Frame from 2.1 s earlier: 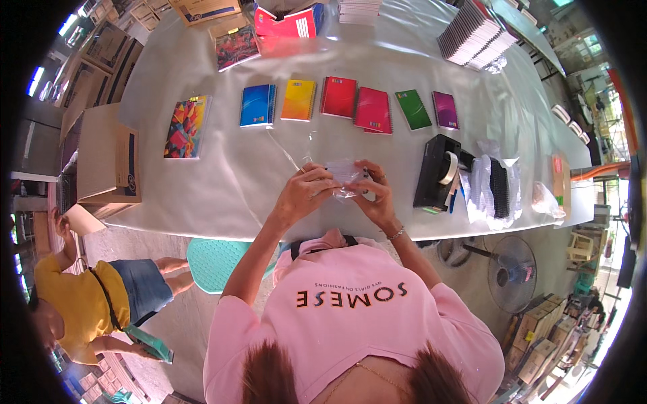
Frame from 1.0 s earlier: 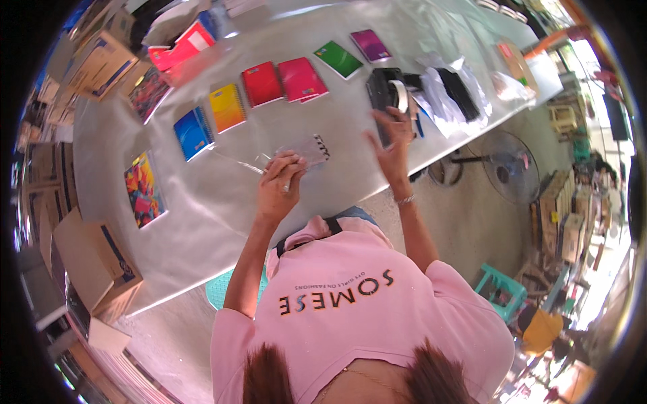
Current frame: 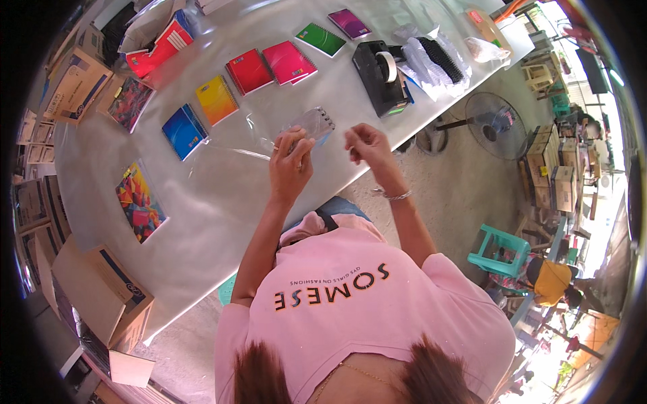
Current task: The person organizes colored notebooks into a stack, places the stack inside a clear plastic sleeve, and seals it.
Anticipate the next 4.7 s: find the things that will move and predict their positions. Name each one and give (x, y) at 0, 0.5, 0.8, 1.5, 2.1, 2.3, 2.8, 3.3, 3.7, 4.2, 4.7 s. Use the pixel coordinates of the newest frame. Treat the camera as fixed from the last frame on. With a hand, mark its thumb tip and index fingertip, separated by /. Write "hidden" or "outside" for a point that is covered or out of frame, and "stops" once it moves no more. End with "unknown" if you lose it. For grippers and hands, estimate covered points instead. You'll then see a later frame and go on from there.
plastic-wrapped notebook bundle with purple cover: (309, 128) (315, 126) (319, 128) (135, 211) (135, 241) stops
blue spiral notebooks: (185, 131) (185, 131) (185, 131) (185, 131) (185, 131) (185, 131) (185, 131) (184, 145) (181, 125) (261, 119) (231, 107)
yellow spiral notebooks: (216, 100) (216, 100) (216, 100) (216, 100) (216, 100) (216, 100) (216, 100) (217, 102) (198, 45) (241, 134) (217, 125)
clear plastic sleeve: (241, 139) (241, 139) (241, 139) (246, 136) (259, 159) (269, 144) (252, 113) stops
left hand: (307, 146)/(310, 144) (311, 153)/(316, 118) (316, 154)/(315, 116) (145, 224)/(121, 208) (230, 193)/(208, 177) (288, 190)/(265, 163) (203, 158)/(212, 125) (180, 148)/(183, 127) (176, 119)/(185, 124) (225, 135)/(239, 130) (208, 125)/(217, 124)
right hand: (350, 131)/(348, 137) (322, 132)/(327, 142) (321, 141)/(329, 150) (284, 137)/(276, 118) (326, 165)/(325, 135) (327, 136)/(329, 117) (249, 83)/(249, 74) (223, 95)/(211, 81) (207, 33)/(205, 28) (219, 99)/(199, 97) (249, 70)/(237, 64)

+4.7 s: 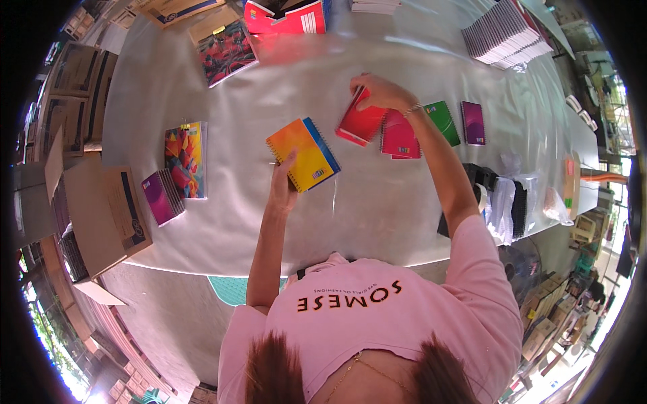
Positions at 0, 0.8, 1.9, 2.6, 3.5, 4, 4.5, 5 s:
blue spiral notebooks: (323, 146) (357, 139) (391, 156) (402, 160) (352, 222) (325, 254) (321, 251) (318, 254)
yellow spiral notebooks: (300, 156) (347, 164) hidden hidden hidden hidden hidden hidden
red spiral notebooks: (361, 117) (318, 133) (362, 104) hidden hidden hidden hidden hidden
pink spiral notebooks: (399, 136) (399, 136) (360, 144) (371, 177) hidden hidden hidden hidden
green spiral notebook: (444, 122) (444, 122) (430, 120) (372, 135) (345, 201) hidden hidden hidden
purple spiral notebook: (472, 123) (472, 123) (472, 123) (476, 125) (322, 245) hidden hidden hidden
left hand: (292, 147)/(300, 144) (318, 136)/(320, 129) (347, 133)/(359, 134) (368, 152)/(366, 139) (318, 225)/(330, 223) (324, 254)/(310, 205) (319, 254)/(308, 216) (323, 256)/(307, 221)
right hand: (360, 110)/(352, 93) (383, 130)/(409, 117) (433, 120)/(437, 108) (465, 119)/(470, 119) (355, 244)/(338, 234) (329, 254)/(345, 214) (328, 253)/(338, 213) (331, 262)/(340, 229)

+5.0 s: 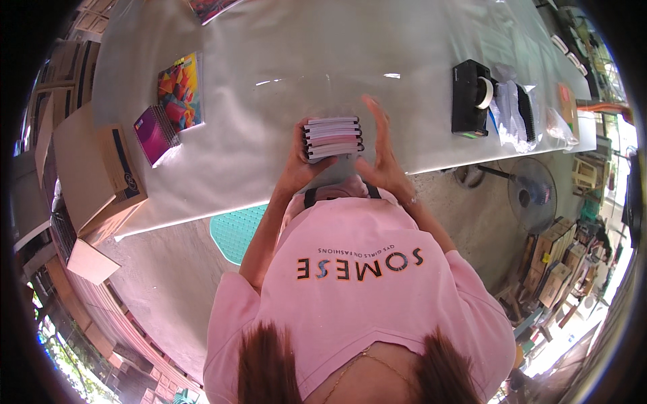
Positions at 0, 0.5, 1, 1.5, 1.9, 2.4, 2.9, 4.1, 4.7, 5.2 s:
blue spiral notebooks: (333, 158) (335, 160) (335, 133) (333, 126) stops
clear plastic sleeve: (329, 107) (329, 107) (329, 107) (329, 107) (329, 107) (329, 107) (332, 145) (318, 113) (313, 121) (318, 135)
left hand: (338, 159)/(316, 120) (335, 159)/(314, 120) (330, 134)/(316, 115) (331, 127)/(311, 113) (319, 123)/(299, 108) (280, 128)/(251, 120) (285, 131)/(278, 125) (320, 137)/(324, 116) (340, 147)/(337, 104) (337, 143)/(331, 105)
right hand: (349, 157)/(355, 108) (342, 161)/(354, 112) (344, 138)/(346, 118) (347, 124)/(349, 114) (357, 127)/(358, 112) (389, 125)/(413, 115) (381, 119)/(389, 116) (344, 112)/(347, 113) (340, 112)/(342, 109) (336, 137)/(335, 109)

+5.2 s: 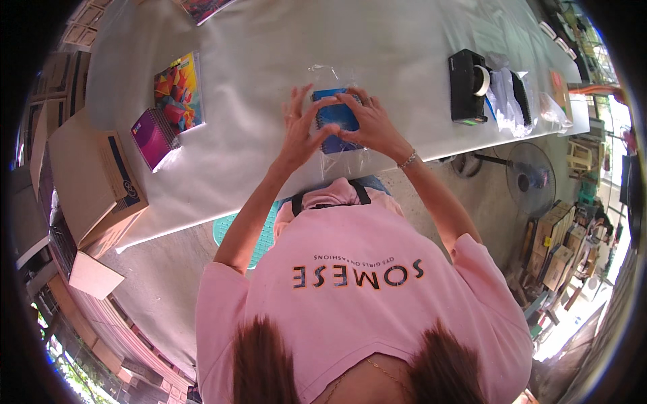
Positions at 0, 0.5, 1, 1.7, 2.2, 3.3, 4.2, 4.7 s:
blue spiral notebooks: (338, 120) (337, 120) (339, 120) (341, 121) (342, 120) (343, 129) (343, 132) (348, 137)
right hand: (341, 130)/(339, 101) (482, 109)/(481, 113) (479, 126)/(474, 128) (333, 115)/(344, 110) (352, 111)/(359, 98) (357, 135)/(365, 104) (351, 125)/(346, 105) (350, 130)/(350, 115)

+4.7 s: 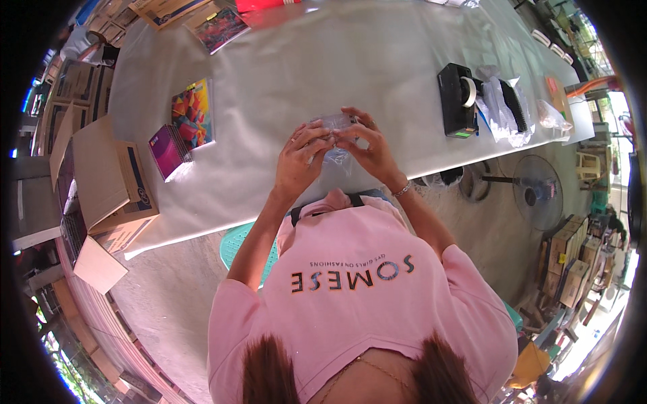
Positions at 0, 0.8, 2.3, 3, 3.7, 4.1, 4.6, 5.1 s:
left hand: (325, 146)/(331, 141) (333, 143)/(301, 106) (338, 112)/(334, 98) (322, 138)/(327, 129) (322, 147)/(325, 146) (321, 147)/(323, 149) (324, 149)/(324, 152) (331, 155)/(336, 122)
right hand: (340, 146)/(339, 133) (473, 119)/(480, 120) (337, 134)/(331, 115) (340, 149)/(335, 130) (470, 118)/(468, 120) (474, 129)/(470, 130) (379, 139)/(377, 148) (338, 140)/(342, 155)

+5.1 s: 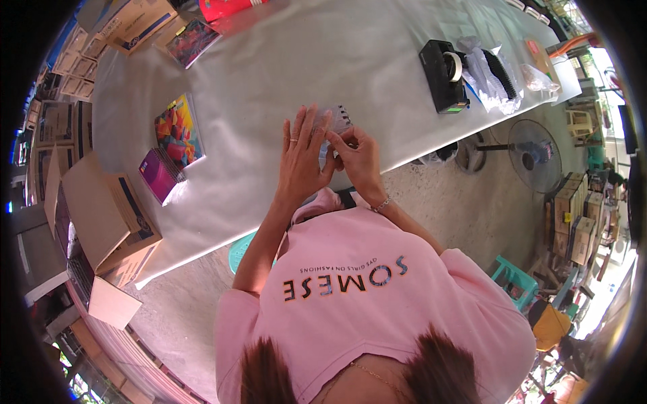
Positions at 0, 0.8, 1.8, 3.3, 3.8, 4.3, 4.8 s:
blue spiral notebooks: (329, 146) (333, 126) (319, 145) (327, 146) (323, 135) stops
clear plastic sleeve: (330, 129) (330, 111) (315, 130) (322, 132) (321, 124) stops
left hand: (326, 150)/(326, 116) (314, 147)/(288, 111) (293, 150)/(291, 141) (312, 149)/(287, 133) (314, 140)/(313, 128) (317, 127)/(302, 101) (316, 125)/(305, 103)
right hand: (331, 134)/(337, 148) (347, 127)/(338, 91) (354, 139)/(351, 124) (332, 157)/(341, 119) (330, 138)/(329, 122) (324, 126)/(315, 109) (321, 119)/(314, 103)

